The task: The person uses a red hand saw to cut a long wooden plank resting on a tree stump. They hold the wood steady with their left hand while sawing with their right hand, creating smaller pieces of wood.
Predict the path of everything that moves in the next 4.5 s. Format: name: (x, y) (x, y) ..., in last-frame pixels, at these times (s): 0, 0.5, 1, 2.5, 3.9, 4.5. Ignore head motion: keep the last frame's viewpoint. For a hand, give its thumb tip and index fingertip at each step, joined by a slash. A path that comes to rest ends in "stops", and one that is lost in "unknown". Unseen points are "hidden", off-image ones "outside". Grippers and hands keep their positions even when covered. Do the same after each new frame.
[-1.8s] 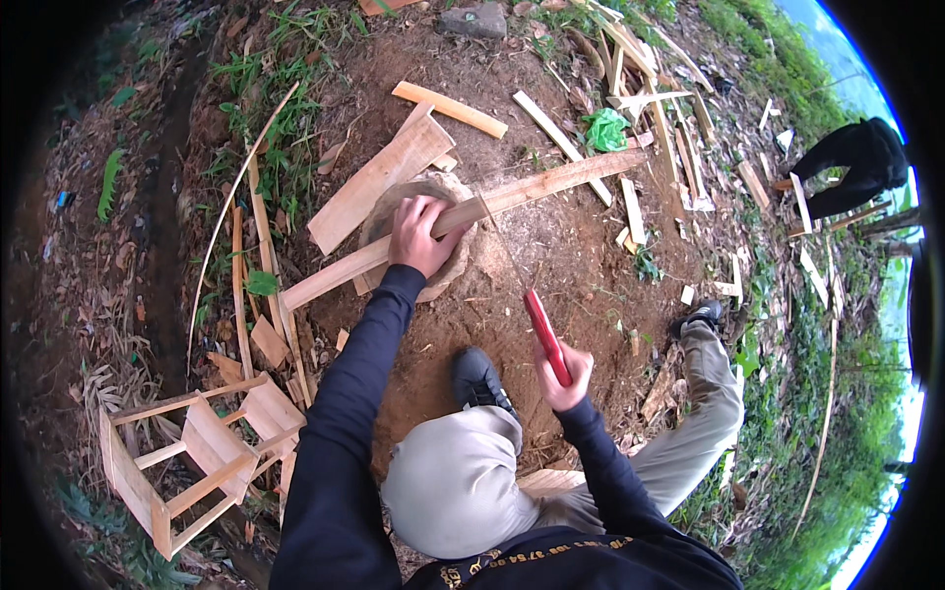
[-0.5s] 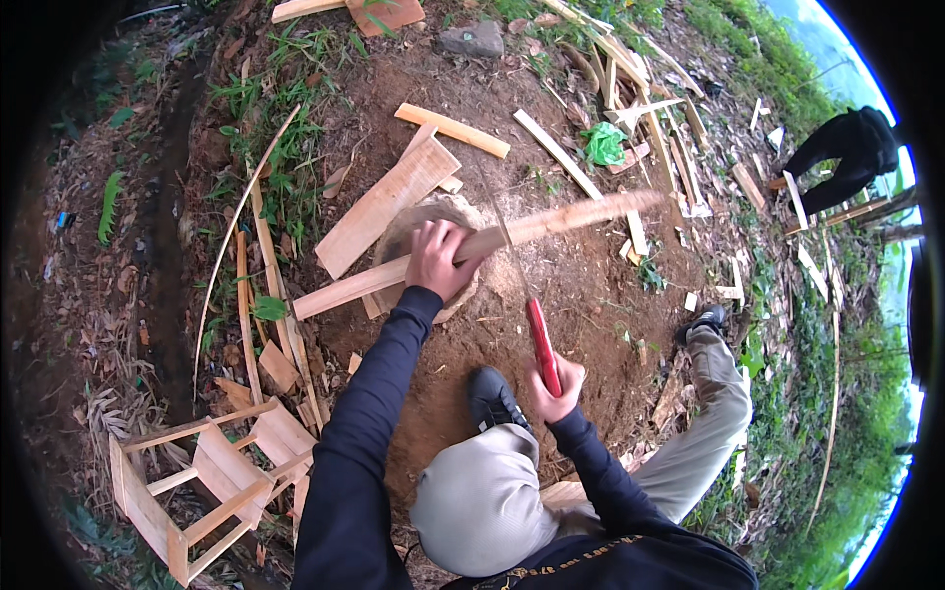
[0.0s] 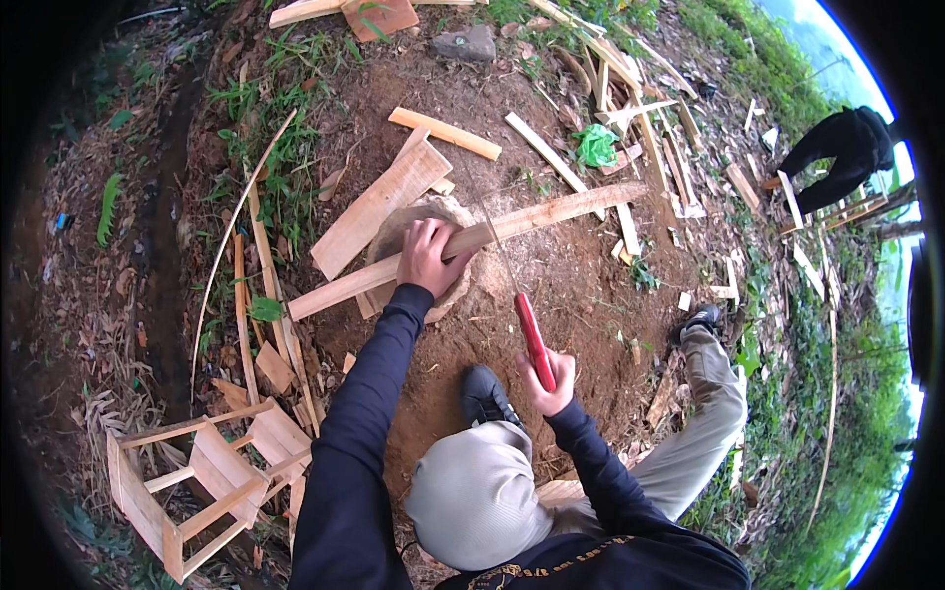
red-handled hand saw: (521, 296) (521, 321) (503, 281) (521, 316) (487, 255) (507, 315)
long wooden plank: (471, 237) (483, 232) (498, 220) (500, 210) (502, 207) (471, 224)
left hand: (469, 249)/(456, 230) (465, 249)/(450, 231) (462, 249)/(447, 236) (457, 241)/(436, 228) stops
right hand: (521, 360)/(531, 373) (524, 383)/(528, 381) (516, 360)/(528, 367) (535, 385)/(539, 386) (499, 339)/(513, 343) (517, 381)/(522, 381)

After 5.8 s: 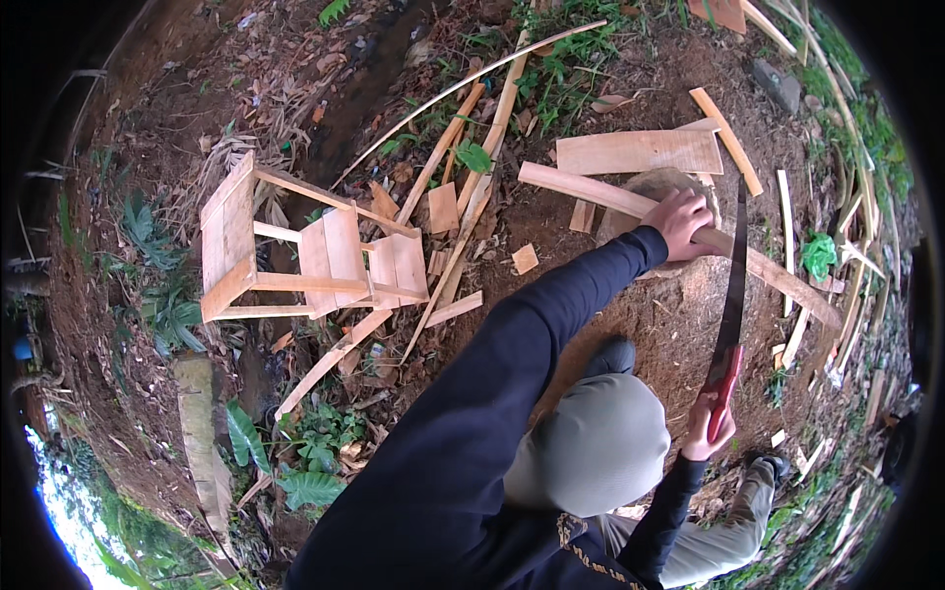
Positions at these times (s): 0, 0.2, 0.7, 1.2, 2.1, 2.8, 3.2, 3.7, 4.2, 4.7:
red-handled hand saw: (731, 327) (733, 320) (716, 332) (704, 325) (694, 331) (713, 321) (719, 299) (716, 344) (713, 349) (709, 365)
long wooden plank: (703, 236) (711, 236) (715, 234) (739, 248) (717, 238) (705, 236) stops
left hand: (713, 254)/(702, 222) (714, 252)/(704, 219) (702, 240)/(697, 217) (696, 238)/(684, 214) (696, 238)/(690, 216) (705, 248)/(696, 223) stops
right hand: (707, 394)/(704, 394) (709, 370)/(701, 376) (684, 382)/(679, 383) (665, 382)/(669, 384) (663, 385)/(666, 381) (680, 378)/(677, 380) (685, 361)/(683, 363) (686, 397)/(684, 402) (680, 400)/(677, 403) (678, 409)/(674, 416)

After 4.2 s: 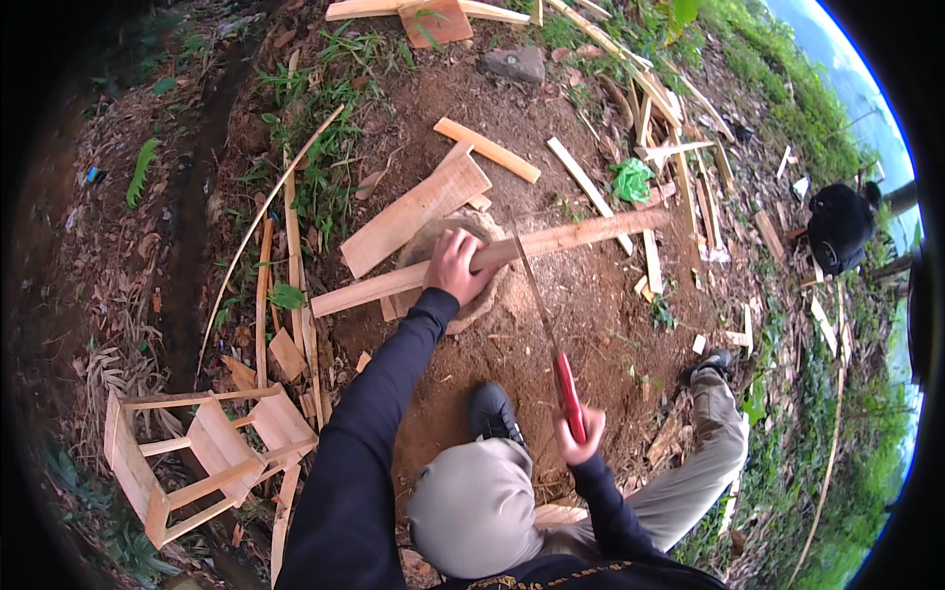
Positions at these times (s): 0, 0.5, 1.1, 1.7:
red-handled hand saw: (557, 348) (563, 363) (536, 282) (547, 313)
right hand: (555, 408)/(554, 412) (558, 416)/(560, 423) (538, 355)/(542, 363) (546, 381)/(549, 386)

